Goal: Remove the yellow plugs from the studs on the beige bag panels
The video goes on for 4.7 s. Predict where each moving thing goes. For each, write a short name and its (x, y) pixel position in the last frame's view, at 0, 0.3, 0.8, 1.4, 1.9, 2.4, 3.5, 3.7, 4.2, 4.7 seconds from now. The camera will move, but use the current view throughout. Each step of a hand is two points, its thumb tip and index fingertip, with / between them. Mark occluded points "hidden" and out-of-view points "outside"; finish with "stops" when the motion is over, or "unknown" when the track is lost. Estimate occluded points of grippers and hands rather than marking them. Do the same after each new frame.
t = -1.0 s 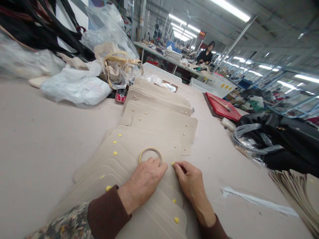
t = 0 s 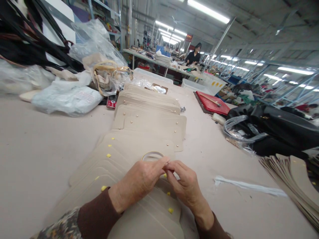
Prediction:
roll of thin yellow tape: (154, 160) (151, 161) (146, 154) (145, 155) (145, 156) (150, 157) (146, 155) stops
left hand: (164, 171)/(169, 163) (162, 171)/(161, 174) (154, 162)/(155, 165) (152, 165)/(155, 167) (153, 164)/(155, 167) (160, 164)/(167, 155) (157, 162)/(157, 167) (155, 164)/(156, 168) (152, 165)/(155, 167) (151, 164)/(155, 166)
right hand: (169, 170)/(162, 172) (169, 173)/(163, 175) (171, 161)/(171, 166) (169, 162)/(169, 160) (168, 161)/(167, 166) (170, 164)/(168, 165) (170, 153)/(171, 157) (168, 151)/(169, 156) (167, 151)/(169, 151) (167, 150)/(165, 154)

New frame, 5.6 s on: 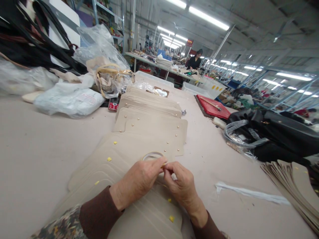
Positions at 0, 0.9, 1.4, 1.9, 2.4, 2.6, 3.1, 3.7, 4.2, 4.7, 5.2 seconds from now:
roll of thin yellow tape: (153, 159) (144, 152) (141, 155) (140, 154) (141, 155) (141, 154) (150, 158) (152, 158) (149, 155) (144, 155) (143, 156)
left hand: (162, 170)/(166, 167) (155, 158)/(155, 161) (148, 163)/(151, 167) (148, 163)/(151, 166) (149, 163)/(151, 166) (151, 162)/(152, 166) (159, 168)/(166, 154) (161, 165)/(160, 171) (158, 162)/(158, 166) (151, 163)/(154, 166) (150, 163)/(153, 166)
right hand: (168, 169)/(163, 172) (167, 156)/(168, 159) (165, 167)/(166, 171) (166, 168)/(167, 165) (165, 168)/(163, 173) (164, 168)/(165, 175) (167, 167)/(162, 164) (167, 167)/(163, 168) (169, 155)/(170, 160) (167, 159)/(167, 162) (169, 161)/(168, 164)

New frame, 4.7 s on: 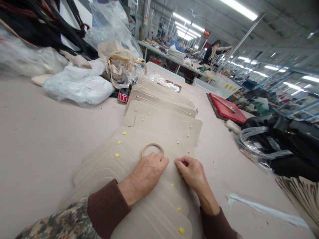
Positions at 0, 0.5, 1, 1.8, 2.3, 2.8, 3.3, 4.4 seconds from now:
roll of thin yellow tape: (153, 154) (151, 155) (158, 155) (162, 159) (157, 156) (155, 156) (154, 156) (165, 160)
left hand: (160, 164)/(162, 167) (158, 164)/(161, 168) (166, 164)/(170, 165) (171, 168)/(170, 174) (167, 166)/(167, 170) (162, 167)/(164, 170) (161, 167)/(163, 170) (174, 170)/(177, 168)
right hand: (176, 161)/(176, 164) (179, 164)/(177, 167) (176, 174)/(174, 180) (179, 174)/(174, 175) (185, 161)/(183, 165) (179, 159)/(178, 161) (180, 160)/(178, 164) (181, 171)/(175, 172)

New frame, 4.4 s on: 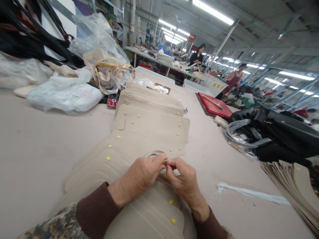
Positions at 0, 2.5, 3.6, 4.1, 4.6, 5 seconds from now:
roll of thin yellow tape: (156, 157) (149, 150) hidden hidden (63, 141) (63, 151)
stack of beige bag panels with yellow-covered studs: (127, 187) (127, 187) hidden hidden outside (161, 226)
left hand: (164, 166)/(166, 164) (158, 160)/(164, 160) unknown
right hand: (170, 166)/(165, 168) (173, 156)/(170, 157) unknown

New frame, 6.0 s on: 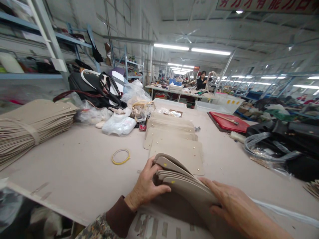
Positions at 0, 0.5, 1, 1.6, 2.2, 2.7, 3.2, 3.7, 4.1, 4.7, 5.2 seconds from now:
stack of beige bag panels with yellow-covered studs: (187, 189) (187, 188) (189, 189) (197, 195) (190, 185) (194, 192) (191, 187) (192, 190) (191, 188) (183, 178) (308, 222)
left hand: (169, 189)/(166, 171) (168, 184)/(161, 160) (178, 183)/(182, 176) (178, 180)/(185, 177) (168, 176)/(176, 172) (179, 179)/(187, 165) (178, 180)/(186, 170) (160, 180)/(166, 156) (164, 181)/(164, 161) unknown
right hand: (219, 208)/(197, 181) (219, 211)/(197, 180) (209, 206)/(196, 177) (205, 191)/(199, 185) (202, 186)/(192, 171) (218, 183)/(210, 166) (255, 224)/(251, 197) (220, 205)/(232, 191) (215, 202)/(229, 188) (222, 201)/(220, 188) outside

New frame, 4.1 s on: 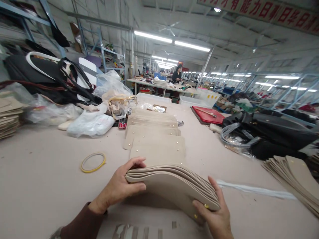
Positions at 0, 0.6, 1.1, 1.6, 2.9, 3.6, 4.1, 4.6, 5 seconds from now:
stack of beige bag panels with yellow-covered studs: (172, 188) (161, 179) (258, 197) (296, 193) (289, 197) (296, 194) (303, 195) (305, 197) (301, 200)
right hand: (196, 197)/(208, 179) (201, 196)/(200, 182) (314, 234)/(301, 226) outside outside outside/(314, 222) outside outside outside

